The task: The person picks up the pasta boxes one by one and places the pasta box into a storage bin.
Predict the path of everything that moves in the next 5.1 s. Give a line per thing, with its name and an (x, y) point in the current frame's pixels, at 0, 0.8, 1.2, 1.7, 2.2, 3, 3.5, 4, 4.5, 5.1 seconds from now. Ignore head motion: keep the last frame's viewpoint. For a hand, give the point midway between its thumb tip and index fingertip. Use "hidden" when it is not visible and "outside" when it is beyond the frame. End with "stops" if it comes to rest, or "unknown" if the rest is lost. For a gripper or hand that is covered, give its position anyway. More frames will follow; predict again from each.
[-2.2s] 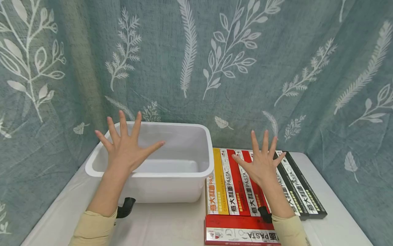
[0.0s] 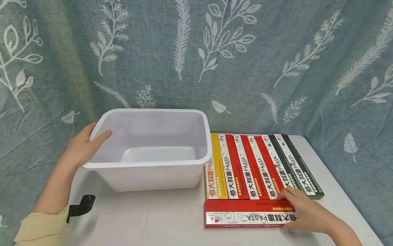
red pasta box: (251, 213) (251, 217) (253, 212) (247, 188) (203, 137) (161, 141) (156, 149) (154, 153) hidden hidden
right hand: (267, 211) (268, 215) (272, 208) (275, 184) (237, 138) (184, 130) (169, 139) (165, 145) (174, 137) (215, 137)

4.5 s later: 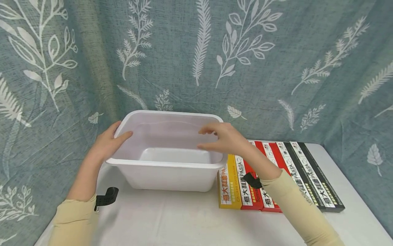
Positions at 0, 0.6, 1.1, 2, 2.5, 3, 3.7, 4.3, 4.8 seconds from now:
black pasta box: (317, 174) (317, 174) (317, 174) (317, 174) (321, 165) (320, 167) (321, 166) (319, 161) (320, 160)
left hand: (121, 125) (123, 124) (128, 125) (129, 126) unknown
right hand: (191, 139) (231, 141) (270, 160) (311, 184) (316, 190) (316, 192) stops

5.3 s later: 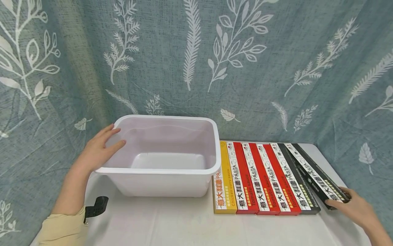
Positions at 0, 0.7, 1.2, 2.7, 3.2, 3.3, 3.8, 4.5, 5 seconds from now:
black pasta box: (316, 174) (319, 170) (319, 171) (217, 137) (193, 141) (191, 141) (181, 148) (169, 161) (169, 161)
right hand: (323, 190) (330, 181) (329, 183) (243, 138) (209, 133) (205, 133) (189, 135) (190, 132) (217, 131)

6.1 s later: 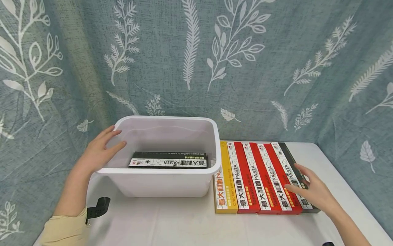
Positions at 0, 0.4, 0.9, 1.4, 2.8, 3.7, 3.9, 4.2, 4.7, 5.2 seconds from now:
black pasta box: (294, 174) (294, 174) (296, 174) (295, 173) (295, 175) (299, 170) (301, 168) (300, 168) (299, 157) (283, 151)
right hand: (279, 173) (292, 184) (295, 191) (294, 191) (296, 193) (306, 181) (309, 177) (309, 175) (310, 169) (296, 162)

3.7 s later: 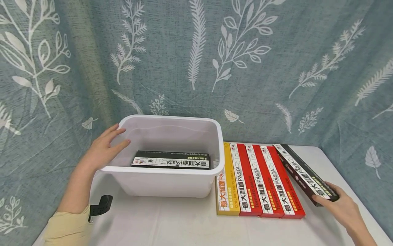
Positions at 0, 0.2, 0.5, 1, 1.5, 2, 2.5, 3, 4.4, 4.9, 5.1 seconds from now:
black pasta box: (304, 173) (306, 171) (305, 171) (304, 160) (288, 153) (268, 147) (238, 147) (213, 152) (170, 167) stops
right hand: (310, 184) (312, 181) (313, 179) (314, 173) (300, 165) (286, 160) (263, 150) (233, 139) (190, 146) (214, 144) (225, 148)

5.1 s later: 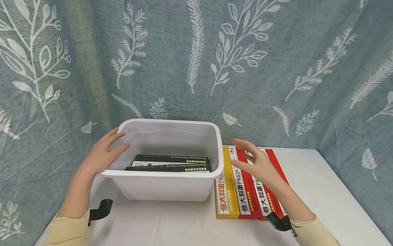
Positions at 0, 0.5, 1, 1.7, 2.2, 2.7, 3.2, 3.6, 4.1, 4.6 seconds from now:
red pasta box: (276, 165) (276, 165) (276, 165) (276, 165) (278, 181) (279, 182) (280, 181) (280, 181) (286, 177) (291, 176)
right hand: (223, 150) (243, 161) (260, 174) (271, 191) (272, 197) (273, 199) (274, 199) (276, 199) (285, 189) (296, 180)

